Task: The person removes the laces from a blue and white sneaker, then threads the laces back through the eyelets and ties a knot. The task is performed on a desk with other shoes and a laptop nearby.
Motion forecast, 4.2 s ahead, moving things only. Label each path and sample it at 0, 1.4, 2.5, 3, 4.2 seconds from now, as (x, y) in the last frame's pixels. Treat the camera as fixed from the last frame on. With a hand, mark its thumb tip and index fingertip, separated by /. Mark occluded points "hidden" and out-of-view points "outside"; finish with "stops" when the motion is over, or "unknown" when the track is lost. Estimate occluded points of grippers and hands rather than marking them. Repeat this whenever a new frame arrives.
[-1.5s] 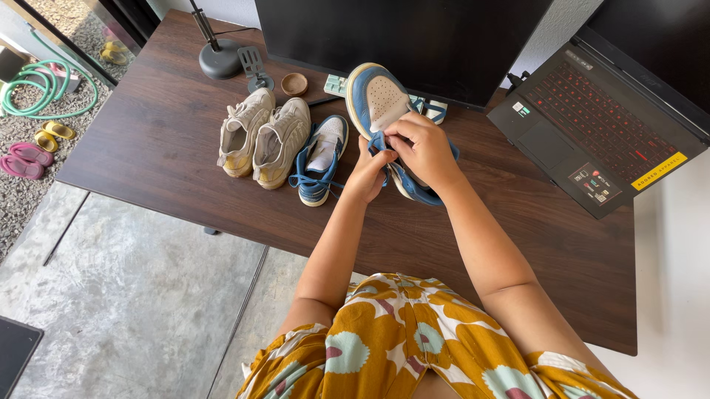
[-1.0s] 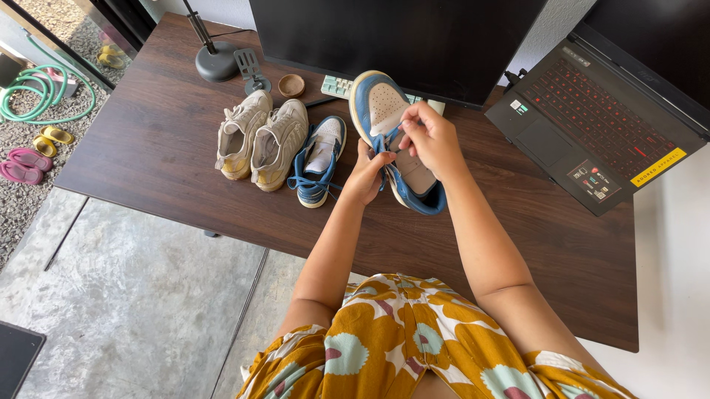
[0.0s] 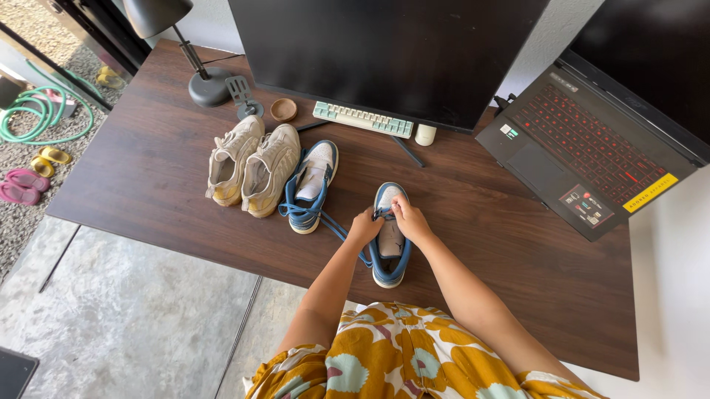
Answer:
blue shoelace: (379, 217) (378, 214) (381, 211) (384, 203) (374, 210)
left hand: (387, 213)/(381, 205) (377, 188)/(383, 188) (373, 204)/(374, 202) (374, 205)/(376, 204) (378, 177)/(383, 175)
right hand: (391, 202)/(391, 200) (399, 208)/(395, 188) (385, 208)/(385, 204) (390, 191)/(390, 192) (381, 221)/(378, 213)

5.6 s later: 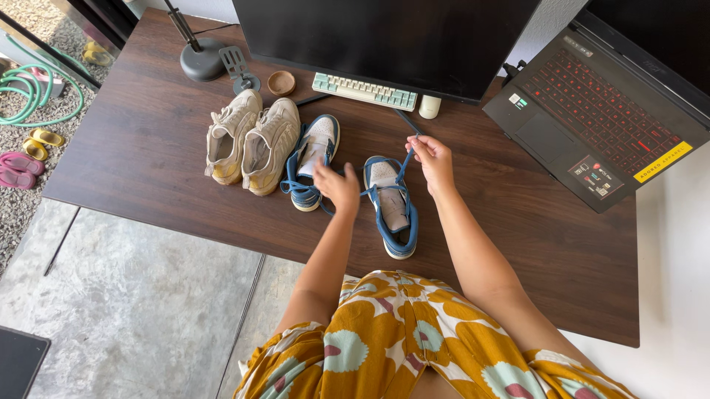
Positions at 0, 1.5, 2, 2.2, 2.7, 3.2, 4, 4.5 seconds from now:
blue shoelace: (397, 181) (378, 167) (408, 181) (418, 188) (436, 192) (473, 205) (382, 183) (373, 181)
left hand: (347, 161)/(317, 153) (401, 203)/(381, 171) (397, 203)/(374, 176) (396, 200)/(358, 175) (411, 203)/(385, 182) (407, 198)/(382, 168) (386, 172)/(387, 169) (414, 217)/(374, 186)
right hand: (412, 140)/(408, 138) (389, 158)/(385, 158) (450, 155)/(441, 155) (463, 153)/(451, 155) (480, 162)/(469, 164) (545, 194)/(527, 194) (388, 191)/(383, 191) (389, 162)/(384, 165)

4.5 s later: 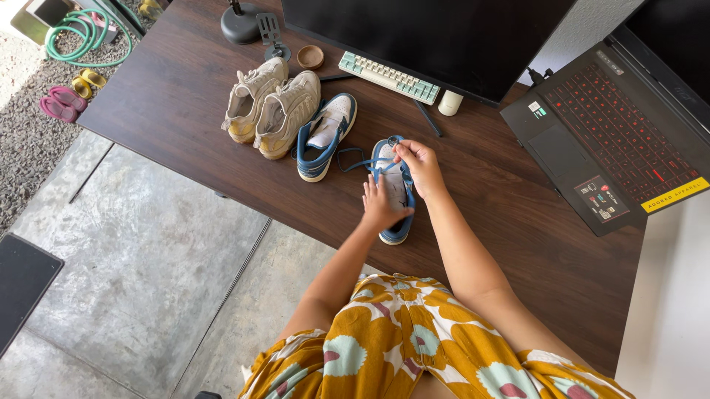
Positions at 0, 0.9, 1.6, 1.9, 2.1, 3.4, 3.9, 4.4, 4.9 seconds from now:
blue and white sneaker: (393, 190) (391, 195) (395, 196) (395, 196) (389, 198) (400, 198) (405, 202) stops
blue shoelace: (379, 164) (432, 182) (427, 198) (401, 173) (395, 178) (451, 207) (439, 196) (430, 155) (414, 150)
left hand: (413, 210)/(381, 172) (413, 209)/(400, 192) (390, 166)/(390, 159) (407, 162)/(397, 162) (404, 167)/(396, 167) (425, 208)/(384, 177) (434, 197)/(432, 173) (404, 147)/(408, 155) (388, 130)/(409, 141)
right hand: (398, 148)/(393, 150) (446, 143)/(438, 149) (411, 181)/(408, 184) (401, 184)/(401, 186) (394, 192)/(395, 190) (461, 179)/(451, 180) (455, 178)/(447, 182) (454, 137)/(447, 124) (401, 164)/(404, 159)

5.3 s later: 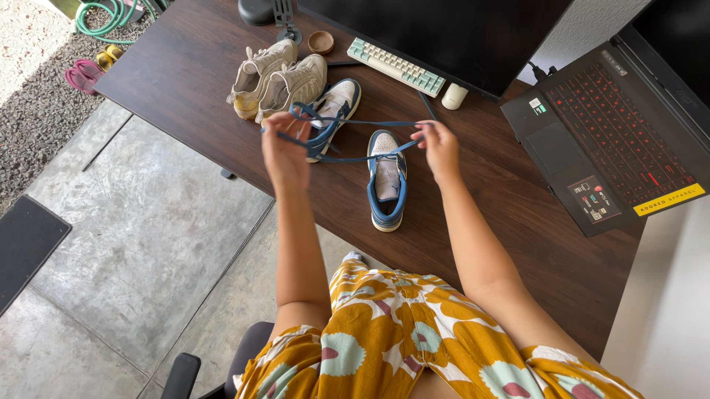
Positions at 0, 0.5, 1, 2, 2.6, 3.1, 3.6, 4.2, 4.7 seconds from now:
blue shoelace: (364, 144) (382, 154) (386, 154) (417, 148) (444, 148) (404, 118) (430, 161) (418, 163) (398, 159)
left hand: (268, 129)/(285, 125) (315, 169)/(285, 164) (383, 155)/(370, 151) (348, 146)/(341, 149) (417, 107)/(415, 123) (307, 87)/(314, 95) (386, 161)/(376, 165) (408, 177)/(391, 164) (388, 177)/(385, 156)
right hand: (426, 125)/(417, 125) (450, 173)/(457, 151) (389, 157)/(399, 161) (524, 121)/(514, 130) (496, 131)/(491, 143) (535, 150)/(528, 157) (545, 116)/(544, 114) (560, 107)/(552, 108) (431, 146)/(428, 146)

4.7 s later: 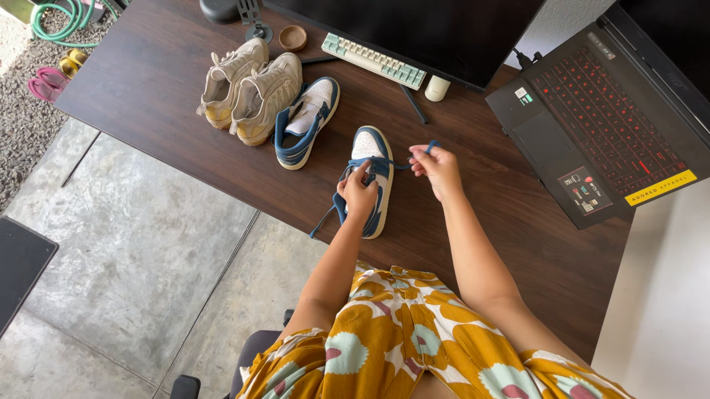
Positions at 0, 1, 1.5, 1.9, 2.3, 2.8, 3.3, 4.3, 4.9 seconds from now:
blue and white sneaker: (367, 182) (351, 133) (356, 132) (355, 140) (357, 137) (385, 134) (385, 137) (352, 129) (323, 104)
blue shoelace: (383, 166) (354, 122) (357, 122) (359, 127) (363, 123) (388, 120) (400, 118) (356, 114) (320, 94)
left hand: (374, 183)/(369, 162) (360, 164)/(357, 139) (367, 164)/(362, 141) (371, 164)/(365, 145) (380, 157)/(370, 139) (392, 149)/(391, 132) (392, 139)/(389, 129) (364, 143)/(360, 127) (293, 204)/(295, 200)
right hand: (416, 151)/(412, 150) (378, 129)/(383, 119) (374, 128)/(381, 127) (371, 135)/(378, 136) (381, 160)/(397, 118) (404, 152)/(422, 108) (405, 151)/(420, 104) (380, 145)/(392, 97) (357, 124)/(377, 80)

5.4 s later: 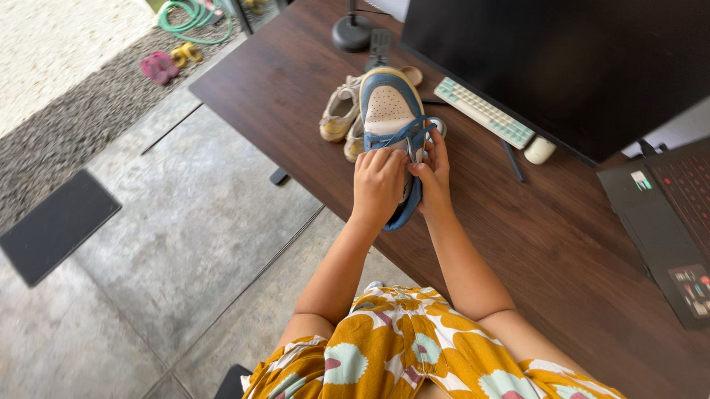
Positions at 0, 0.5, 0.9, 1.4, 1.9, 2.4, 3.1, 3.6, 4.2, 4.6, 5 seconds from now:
blue and white sneaker: (393, 144) (349, 147) (347, 151) (358, 141) (356, 141) (350, 145) (353, 146) (362, 145) (376, 141) (394, 153) (434, 201)
blue shoelace: (395, 136) (345, 144) (346, 146) (354, 138) (357, 139) (352, 139) (356, 141) (358, 138) (366, 133) (378, 142) (427, 181)
left hand: (403, 161)/(405, 153) (357, 262)/(357, 260) (361, 167)/(353, 162) (368, 189)/(363, 188) (371, 242)/(370, 235) (352, 157)/(349, 149) (340, 145)/(333, 142) (333, 152)/(331, 143) (322, 157)/(319, 149) (302, 159)/(297, 153) (377, 173)/(375, 169)
right hand: (414, 165)/(428, 123) (377, 161)/(378, 116) (372, 167)/(373, 120) (384, 156)/(386, 112) (383, 151)/(384, 112) (374, 160)/(377, 114) (374, 164)/(380, 117) (390, 157)/(390, 114) (406, 150)/(401, 113) (421, 156)/(416, 131) (457, 197)/(450, 179)

